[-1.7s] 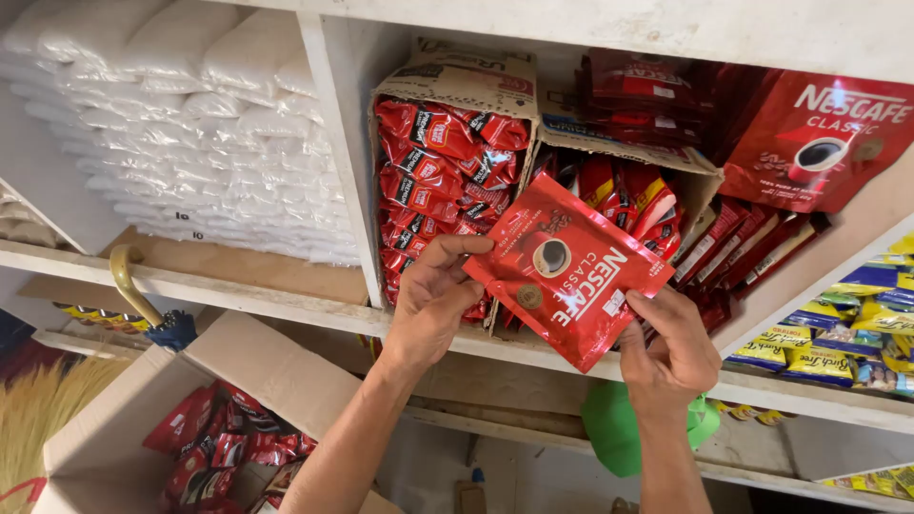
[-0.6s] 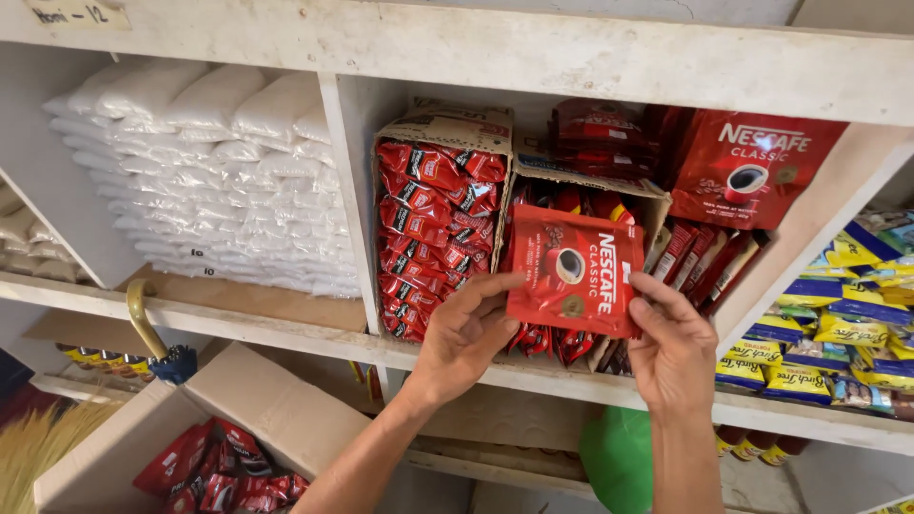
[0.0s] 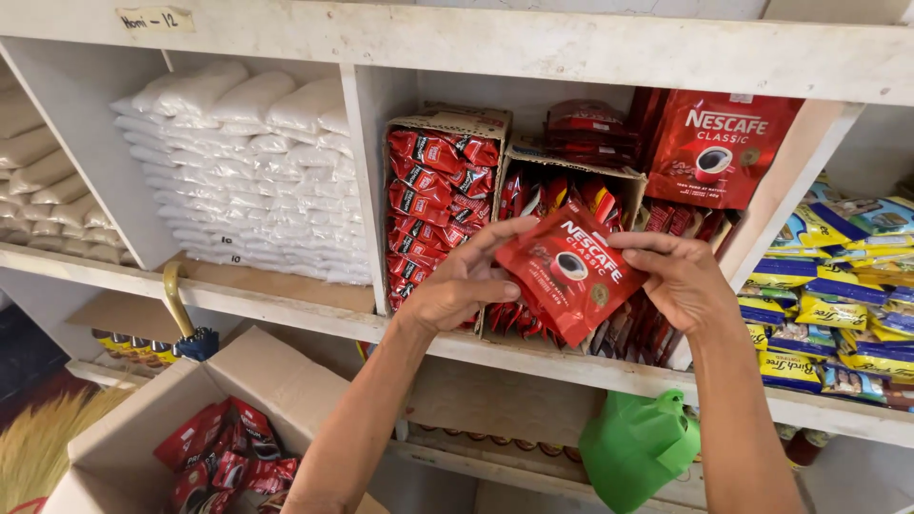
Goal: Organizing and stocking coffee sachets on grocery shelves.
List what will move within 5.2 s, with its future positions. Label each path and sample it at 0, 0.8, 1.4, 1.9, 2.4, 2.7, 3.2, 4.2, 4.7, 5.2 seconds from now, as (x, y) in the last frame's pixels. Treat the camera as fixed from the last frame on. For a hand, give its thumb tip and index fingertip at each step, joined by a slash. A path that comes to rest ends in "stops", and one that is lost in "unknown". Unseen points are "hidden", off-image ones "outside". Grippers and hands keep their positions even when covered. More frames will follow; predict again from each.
red Nescafe Classic pouch: (571, 268) (575, 218) (588, 192) (600, 170) (611, 110) (617, 92) (608, 101) (623, 91) (609, 86) (590, 104)
left hand: (515, 288)/(530, 219) (540, 263)/(542, 201) (560, 239)/(554, 179) (574, 219)/(565, 161) (584, 138)/(577, 98) (594, 102)/(580, 74) (594, 90)/(579, 91) (586, 99)/(598, 81) (588, 122)/(605, 86) (515, 276)/(531, 243)
right hand: (630, 250)/(620, 236) (658, 243)/(656, 214) (618, 255)/(631, 223) (623, 230)/(634, 204) (646, 144)/(651, 125) (651, 116)/(657, 87) (673, 167)/(681, 141) (670, 201)/(676, 175) (670, 228)/(676, 204) (500, 319)/(496, 299)

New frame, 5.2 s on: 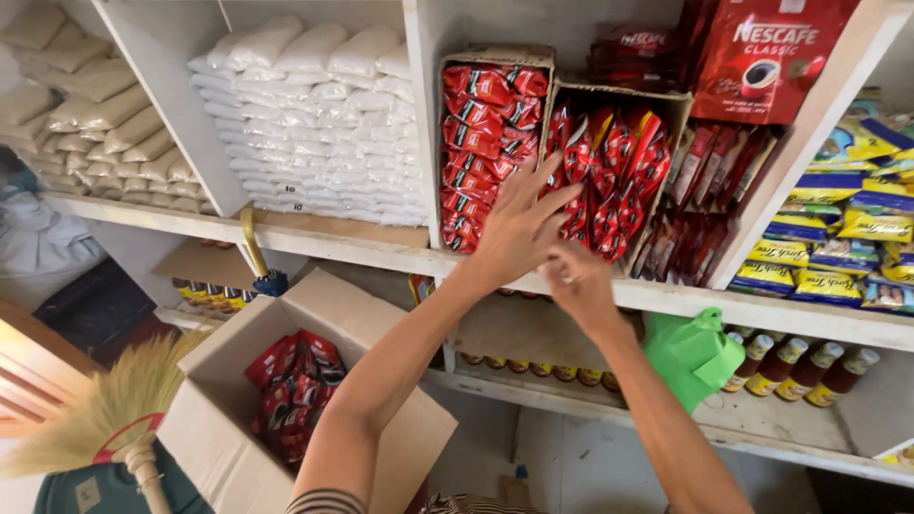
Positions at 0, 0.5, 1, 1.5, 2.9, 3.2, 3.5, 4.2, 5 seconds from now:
red Nescafe Classic pouch: hidden hidden hidden hidden (428, 323) (475, 302) (518, 280) (646, 153) (678, 4)
left hand: (559, 221)/(576, 187) (316, 307)/(301, 283) (313, 401)/(311, 389) (365, 451)/(368, 432) (410, 326)/(412, 311) (455, 307)/(459, 291) (490, 295)/(492, 274) (591, 172)/(592, 124) (635, 37)/outside
right hand: (544, 265)/(540, 246) (407, 381)/(399, 375) (378, 414)/(363, 409) (375, 427)/(358, 418) (473, 330)/(479, 329) (522, 305)/(525, 300) (561, 287)/(573, 264) (633, 216)/(695, 174) (717, 62)/(725, 37)

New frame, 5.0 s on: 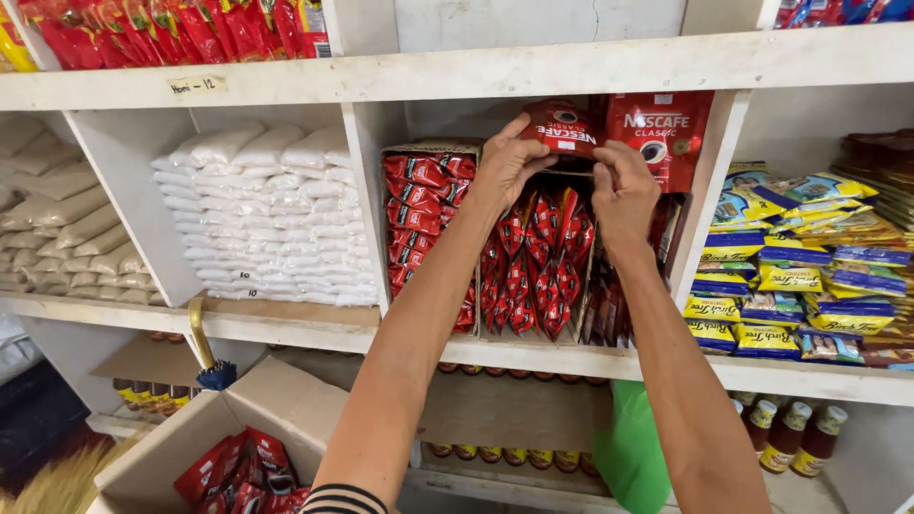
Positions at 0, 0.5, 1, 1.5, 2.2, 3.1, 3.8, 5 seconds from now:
left hand: (544, 149)/(528, 117) (541, 128)/(521, 111) (538, 113)/(528, 105) (541, 113)/(521, 101) (535, 111)/(509, 105) (428, 226)/(417, 189) (311, 510)/(308, 496) outside
right hand: (600, 166)/(601, 150) (604, 178)/(608, 152) (606, 204)/(613, 178) (608, 225)/(615, 202) (590, 243)/(596, 221) (403, 413)/(412, 411) outside outside

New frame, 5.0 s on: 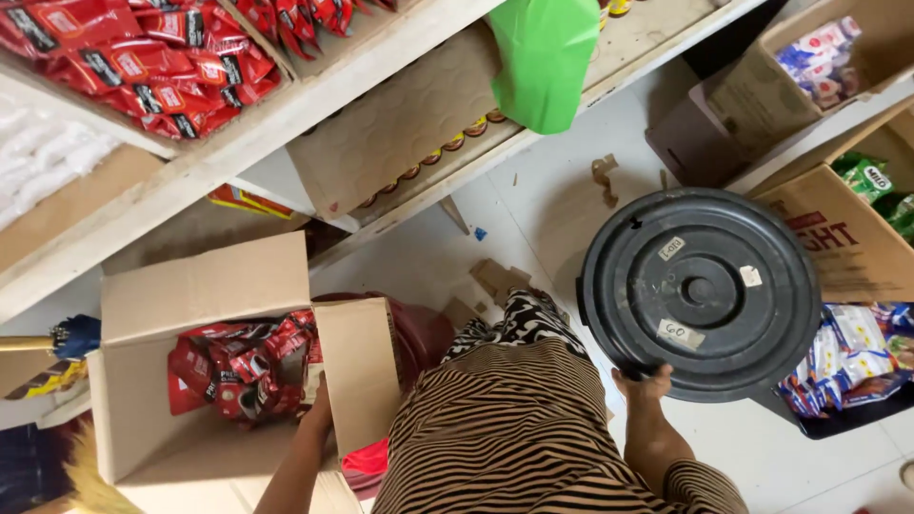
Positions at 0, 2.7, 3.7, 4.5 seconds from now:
left hand: (357, 382)/(347, 366) (281, 423)/(278, 405) outside outside
right hand: (663, 360)/(643, 356) (426, 317)/(420, 313) (169, 497)/(126, 465) outside/(66, 506)

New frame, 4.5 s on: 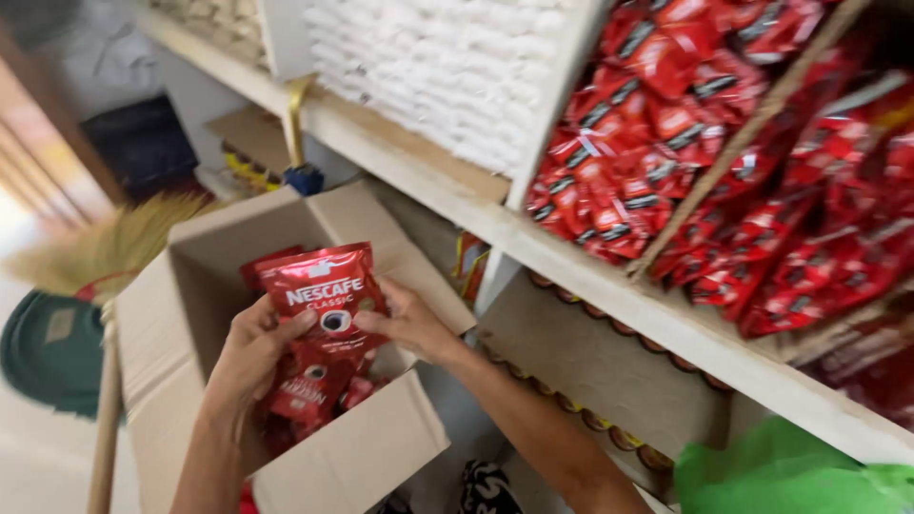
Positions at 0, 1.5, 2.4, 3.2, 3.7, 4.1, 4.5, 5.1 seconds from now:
red Nescafe Classic pouch: (328, 303) (671, 190) outside outside outside outside stops
left hand: (313, 312)/(317, 290) (625, 184)/(634, 160) outside outside outside outside outside outside
right hand: (356, 322)/(346, 284) (655, 288)/(666, 262) outside outside outside outside outside outside

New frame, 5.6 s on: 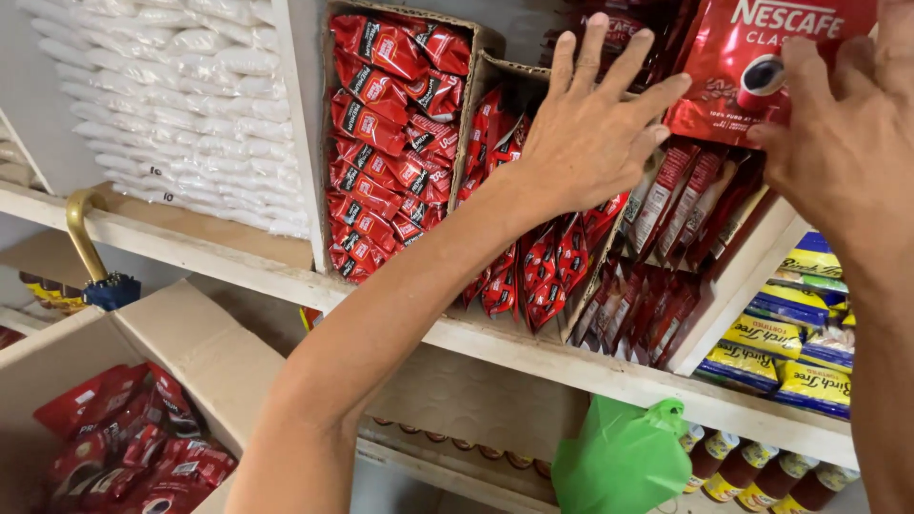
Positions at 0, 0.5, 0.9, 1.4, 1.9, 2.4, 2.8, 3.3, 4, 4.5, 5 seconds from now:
red Nescafe Classic pouch: (164, 498) (164, 498) (164, 498) (164, 498) (164, 498) (164, 498) (164, 498) (220, 497) (231, 465) (249, 467) (185, 416)
open cardboard box: (121, 414) (121, 414) (121, 414) (121, 414) (130, 489) (168, 494) (186, 491) (170, 498) (156, 507) (165, 500) (163, 495)
left hand: (657, 135)/(683, 76) (581, 191)/(600, 132) (426, 313)/(431, 263) (173, 328)/(178, 307) outside outside outside outside outside outside outside
right hand: (763, 131)/(811, 70) (772, 166)/(788, 117) (524, 326)/(521, 307) (355, 462)/(340, 439) outside/(280, 495) outside (225, 494)/(192, 488) (266, 456)/(267, 455) (273, 461)/(263, 465) (302, 462)/(287, 464) (226, 393)/(224, 385)

